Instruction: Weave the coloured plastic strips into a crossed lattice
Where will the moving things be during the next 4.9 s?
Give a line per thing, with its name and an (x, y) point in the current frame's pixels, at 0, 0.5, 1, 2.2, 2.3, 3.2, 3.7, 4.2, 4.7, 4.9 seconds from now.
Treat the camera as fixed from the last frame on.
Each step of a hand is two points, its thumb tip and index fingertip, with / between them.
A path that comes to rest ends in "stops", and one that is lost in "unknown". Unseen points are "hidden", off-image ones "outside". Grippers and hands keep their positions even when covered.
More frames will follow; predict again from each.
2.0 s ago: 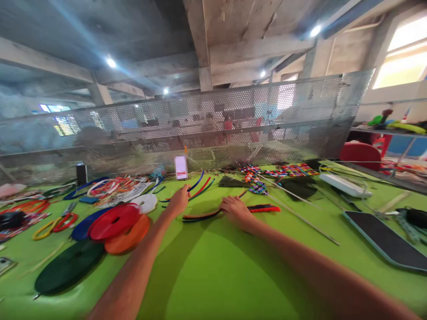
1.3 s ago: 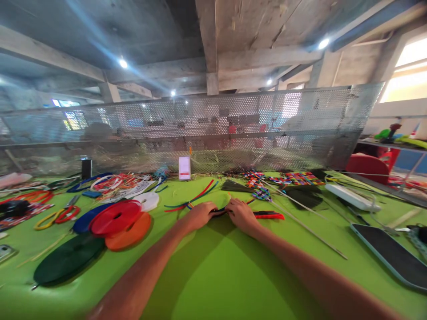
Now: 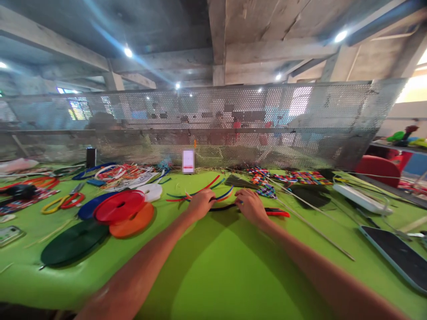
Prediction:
white plastic strip: hidden (208, 186) (218, 223) (226, 228) stops
blue plastic strip: (217, 198) (211, 184) (217, 211) (220, 228) (220, 228) (218, 235) stops
orange plastic strip: hidden hidden hidden (232, 204) (232, 204) (233, 223) (227, 236) (222, 231) (220, 234) (220, 234)
left hand: (215, 201)/(215, 202) (209, 183)/(210, 186) (218, 211)/(225, 200) (211, 201)/(213, 203) (212, 203)/(212, 205) (218, 233)/(220, 227) (210, 229)/(217, 226) (211, 229)/(216, 225) (216, 231)/(214, 227) (220, 234)/(213, 228)
right hand: (238, 201)/(235, 205) (238, 206)/(232, 209) (230, 223)/(222, 223) (245, 199)/(241, 201) (245, 197)/(242, 200) (235, 217)/(230, 223) (233, 226)/(222, 234) (221, 229)/(217, 227) (237, 202)/(232, 200) (235, 204)/(234, 206)

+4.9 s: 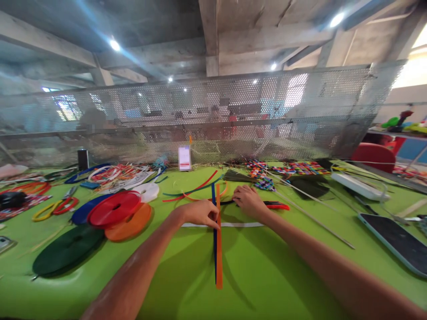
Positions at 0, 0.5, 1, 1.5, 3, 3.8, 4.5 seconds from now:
orange plastic strip: (219, 231) (220, 231) (221, 233) (221, 235) (225, 239) (246, 233) (244, 240)
red plastic strip: hidden (247, 197) (256, 183) (238, 174) (242, 224) (266, 234) (266, 242)
left hand: (219, 230)/(212, 226) (223, 233)/(211, 225) (221, 230)/(214, 226) (233, 221)/(227, 225) (215, 218)/(214, 221) (219, 226)/(216, 229) (219, 231)/(217, 228)
right hand: (234, 199)/(232, 202) (244, 194)/(240, 196) (252, 183)/(246, 182) (240, 182)/(236, 181) (244, 220)/(233, 218) (255, 241)/(248, 236) (247, 255)/(240, 239)

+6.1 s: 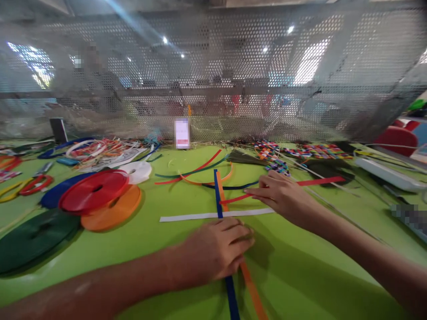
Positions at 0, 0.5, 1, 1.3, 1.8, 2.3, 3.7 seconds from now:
blue plastic strip: (223, 227) (224, 225) (226, 225) (224, 224) (221, 218) stops
orange plastic strip: (230, 227) (229, 226) (226, 227) (227, 225) (229, 217) stops
red plastic strip: (280, 188) (281, 186) (284, 184) (288, 183) (297, 189) (295, 198) (277, 197)
left hand: (247, 261)/(256, 244) (234, 234)/(236, 235) (232, 230)/(238, 229) (228, 229)/(238, 229) (226, 230)/(232, 226) (230, 234)/(234, 226) (224, 234)/(233, 229)
right hand: (254, 193)/(245, 192) (255, 193)/(249, 195) (255, 194)/(249, 195) (256, 191)/(251, 192) (262, 183)/(255, 185) (259, 187)/(253, 188) unknown

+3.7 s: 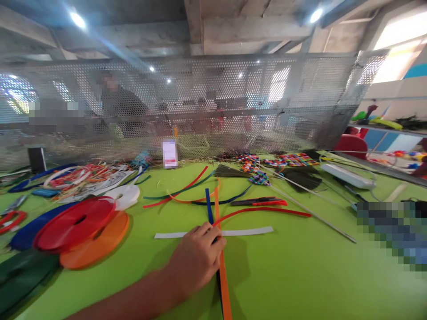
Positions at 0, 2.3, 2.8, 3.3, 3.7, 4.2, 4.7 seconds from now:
red plastic strip: (262, 209) (262, 209) (262, 209) (262, 209) (263, 214) (267, 214) (282, 209)

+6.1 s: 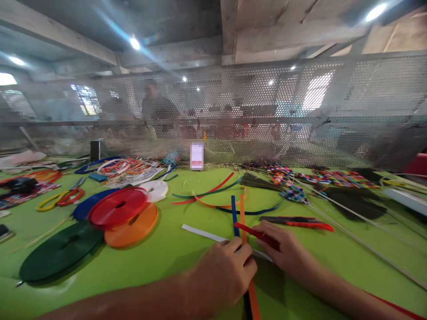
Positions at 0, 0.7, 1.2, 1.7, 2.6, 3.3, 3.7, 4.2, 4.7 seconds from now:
red plastic strip: (304, 256) (311, 256) (314, 260) (303, 251) (318, 257) (340, 247) (327, 249) (309, 248) (317, 254)
left hand: (247, 273)/(246, 270) (246, 272)/(246, 270) (245, 272)/(247, 271) (247, 276)/(247, 272) (245, 274)/(247, 270) (244, 271)/(249, 268) (248, 266)/(252, 264) (254, 267)/(252, 264) (253, 268)/(252, 264)
right hand: (255, 239)/(249, 239) (258, 246)/(255, 245) (257, 246)/(252, 245) (260, 231)/(257, 241) (264, 234)/(264, 240) (274, 238)/(275, 244) (272, 241)/(271, 242) (267, 236)/(266, 241) (268, 237)/(266, 242)

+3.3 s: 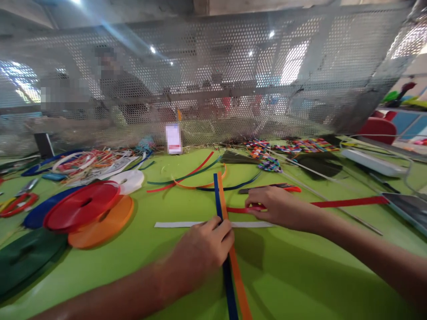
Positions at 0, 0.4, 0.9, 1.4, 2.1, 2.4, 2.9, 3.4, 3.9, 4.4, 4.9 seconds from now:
red plastic strip: (304, 205) (294, 209) (280, 211) (286, 215) (280, 205) (287, 211) (295, 219) (274, 211) (268, 214) (263, 217) (252, 215)
right hand: (249, 209)/(251, 214) (247, 212)/(247, 213) (241, 209)/(242, 213) (243, 209)/(243, 214) (240, 213)/(238, 215) (236, 209)/(230, 211) (241, 205)/(237, 210) (236, 212)/(227, 215) (237, 214)/(227, 220) (243, 210)/(232, 218) (238, 214)/(227, 222)

